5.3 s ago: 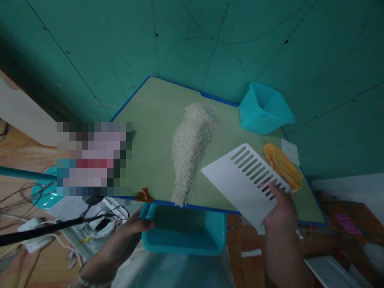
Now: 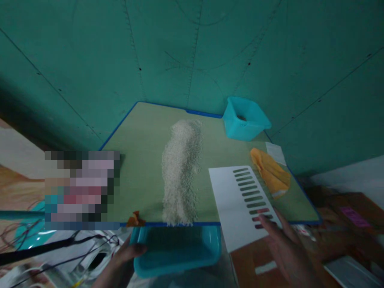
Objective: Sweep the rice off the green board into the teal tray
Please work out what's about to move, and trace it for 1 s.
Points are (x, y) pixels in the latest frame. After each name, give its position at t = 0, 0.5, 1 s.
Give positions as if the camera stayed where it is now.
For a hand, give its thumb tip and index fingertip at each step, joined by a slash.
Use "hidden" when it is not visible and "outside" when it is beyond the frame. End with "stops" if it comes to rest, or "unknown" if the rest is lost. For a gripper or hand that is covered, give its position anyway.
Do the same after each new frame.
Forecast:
white slotted plastic scraper: (241, 204) (231, 176) (213, 181)
right hand: (263, 215)/(256, 206) (239, 181)/(238, 180) (220, 191)/(224, 190)

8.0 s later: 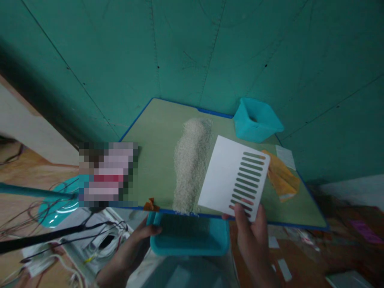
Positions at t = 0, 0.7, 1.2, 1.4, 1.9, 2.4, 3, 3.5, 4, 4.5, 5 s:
white slotted plastic scraper: (235, 178) (222, 181) (224, 199) (218, 198) (209, 204) (205, 206) (206, 203) (208, 200) (208, 198) (205, 200) (204, 201)
pile of white rice: (191, 162) (191, 162) (192, 160) (189, 163) (189, 162) (192, 159) (193, 158) (193, 156) stops
right hand: (236, 203)/(240, 202) (236, 201)/(231, 196) (253, 203)/(246, 198) (245, 201)/(239, 196) (237, 205)/(230, 203) (225, 213)/(219, 209) (226, 209)/(222, 206) (228, 207)/(224, 205) (227, 207)/(222, 205) (226, 206)/(220, 203) (225, 206)/(219, 200)

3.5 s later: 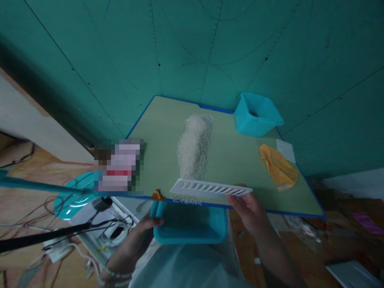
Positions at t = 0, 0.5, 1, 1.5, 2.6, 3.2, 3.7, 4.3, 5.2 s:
white slotted plastic scraper: (209, 189) (209, 188) (207, 189) (205, 190) (213, 194) (206, 172) (200, 176) (201, 185) (197, 178)
pile of white rice: (194, 149) (194, 148) (194, 147) (194, 147) (195, 148) (196, 143) (195, 141) stops
left hand: (162, 219)/(170, 204) (163, 219)/(169, 204) (163, 220)/(169, 202) (164, 221)/(171, 201) (168, 216)/(176, 199) (163, 218)/(171, 199) stops
right hand: (227, 195)/(224, 193) (227, 195)/(222, 193) (225, 194)/(221, 192) (224, 194)/(219, 189) (234, 197)/(229, 193) (223, 177)/(222, 172) (218, 177)/(215, 172) (220, 184)/(218, 179) (215, 177)/(213, 171)

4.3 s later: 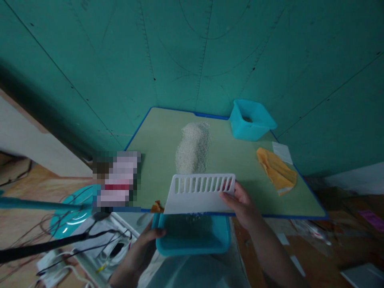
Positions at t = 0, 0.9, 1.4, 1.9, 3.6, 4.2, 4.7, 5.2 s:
white slotted plastic scraper: (201, 194) (196, 187) (195, 188) (206, 184) (195, 186) (211, 175) (206, 176) (205, 183)
right hand: (220, 192)/(217, 186) (214, 185)/(212, 178) (213, 187)/(212, 181) (222, 185)/(221, 178) (214, 188)/(213, 181) (228, 179)/(227, 171) (222, 178)/(221, 171) (223, 183)/(220, 176)

